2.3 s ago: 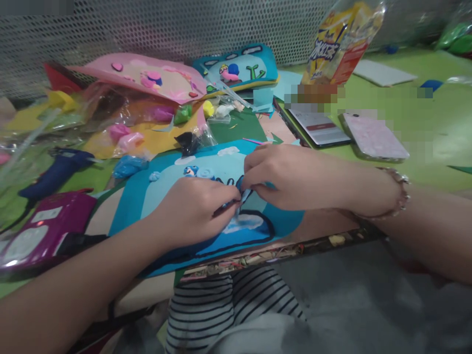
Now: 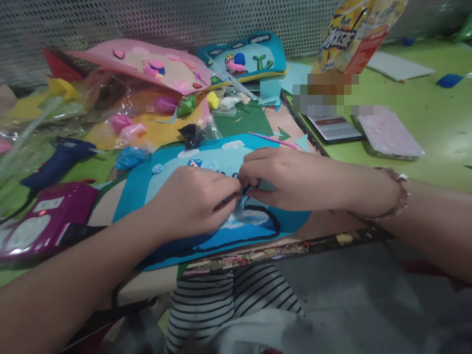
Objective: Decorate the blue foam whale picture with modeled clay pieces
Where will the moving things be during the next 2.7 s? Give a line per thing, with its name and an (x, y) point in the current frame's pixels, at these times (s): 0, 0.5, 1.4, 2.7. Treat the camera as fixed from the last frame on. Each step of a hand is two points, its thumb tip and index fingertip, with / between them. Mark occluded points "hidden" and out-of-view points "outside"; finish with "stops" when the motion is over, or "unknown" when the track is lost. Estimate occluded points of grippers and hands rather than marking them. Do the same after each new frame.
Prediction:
left hand: (235, 195)/(227, 202) (234, 193)/(228, 199) (236, 201)/(228, 208) (230, 185)/(231, 191)
right hand: (254, 188)/(250, 194) (250, 192)/(247, 197) (256, 193)/(252, 205) (244, 197)/(244, 200)

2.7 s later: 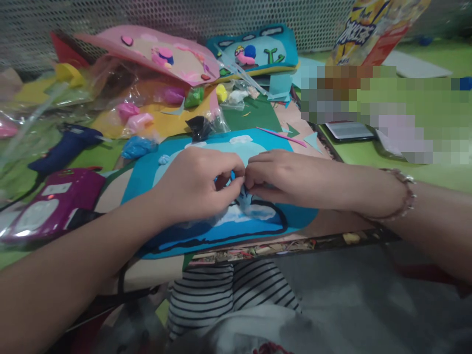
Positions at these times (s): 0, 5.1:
left hand: (238, 178)/(238, 184) (213, 146)/(232, 150)

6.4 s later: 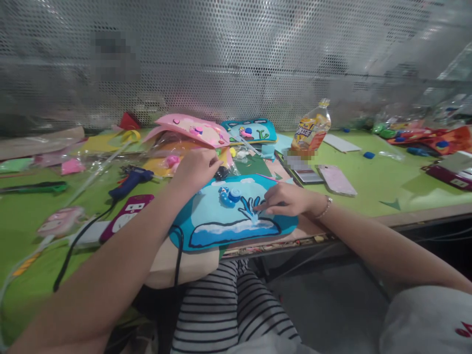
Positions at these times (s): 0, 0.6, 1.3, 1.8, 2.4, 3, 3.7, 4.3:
left hand: (220, 163)/(216, 170) (221, 165)/(221, 168) (235, 172)/(228, 172) (248, 173)/(243, 182) (241, 156)/(242, 175) (207, 132)/(223, 154) (210, 136)/(222, 155) (222, 140)/(228, 162)
right hand: (266, 215)/(260, 215) (258, 208)/(246, 204) (245, 166)/(237, 166) (242, 176)/(237, 173) (247, 169)/(245, 172) (248, 168)/(247, 173) (248, 175)/(246, 179) (245, 182)/(247, 183)

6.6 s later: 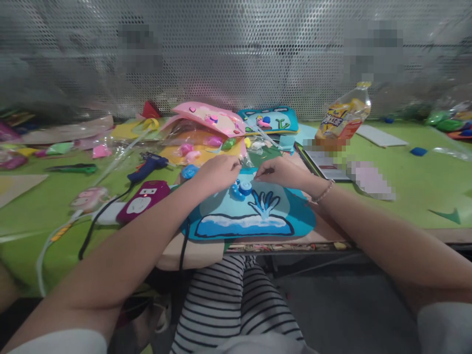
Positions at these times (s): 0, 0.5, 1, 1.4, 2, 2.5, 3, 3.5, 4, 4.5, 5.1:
left hand: (240, 169)/(239, 174) (250, 178)/(245, 180) (247, 170)/(243, 174) (254, 170)/(250, 176) (256, 173)/(251, 178) (259, 176)/(254, 179) (260, 177)/(254, 181) stops
right hand: (256, 180)/(257, 182) (257, 179)/(254, 184) (258, 178)/(263, 176) (262, 170)/(261, 174) (261, 174)/(263, 178) (273, 206)/(271, 206) (271, 210)/(270, 211) (269, 207)/(266, 211) (267, 211)/(264, 213) stops

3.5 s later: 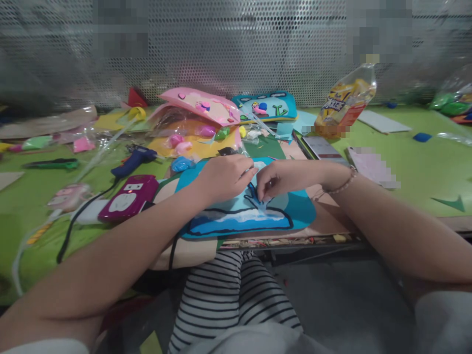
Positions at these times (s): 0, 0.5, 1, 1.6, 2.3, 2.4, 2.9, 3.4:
left hand: (255, 169)/(249, 175) (255, 171)/(249, 175) (255, 171)/(248, 176) (255, 172)/(248, 176) (250, 185)/(244, 191) (247, 189)/(245, 195) (247, 193)/(252, 201) (243, 205)/(260, 205)
right hand: (265, 201)/(262, 204) (262, 204)/(259, 206) (262, 202)/(260, 206) (262, 201)/(256, 206) (261, 198)/(255, 203) (260, 197)/(255, 202) (261, 189)/(256, 193) (263, 181)/(257, 185)

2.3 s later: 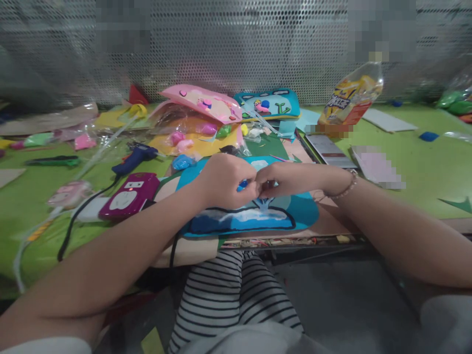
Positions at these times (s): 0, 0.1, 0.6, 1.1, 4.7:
left hand: (253, 183)/(246, 190) (249, 188)/(247, 194) (249, 192)/(254, 200) (245, 204)/(262, 204) (247, 171)/(250, 174)
right hand: (263, 197)/(257, 202) (262, 197)/(256, 201) (263, 188)/(257, 192) (266, 180)/(259, 184) (262, 163)/(262, 166)

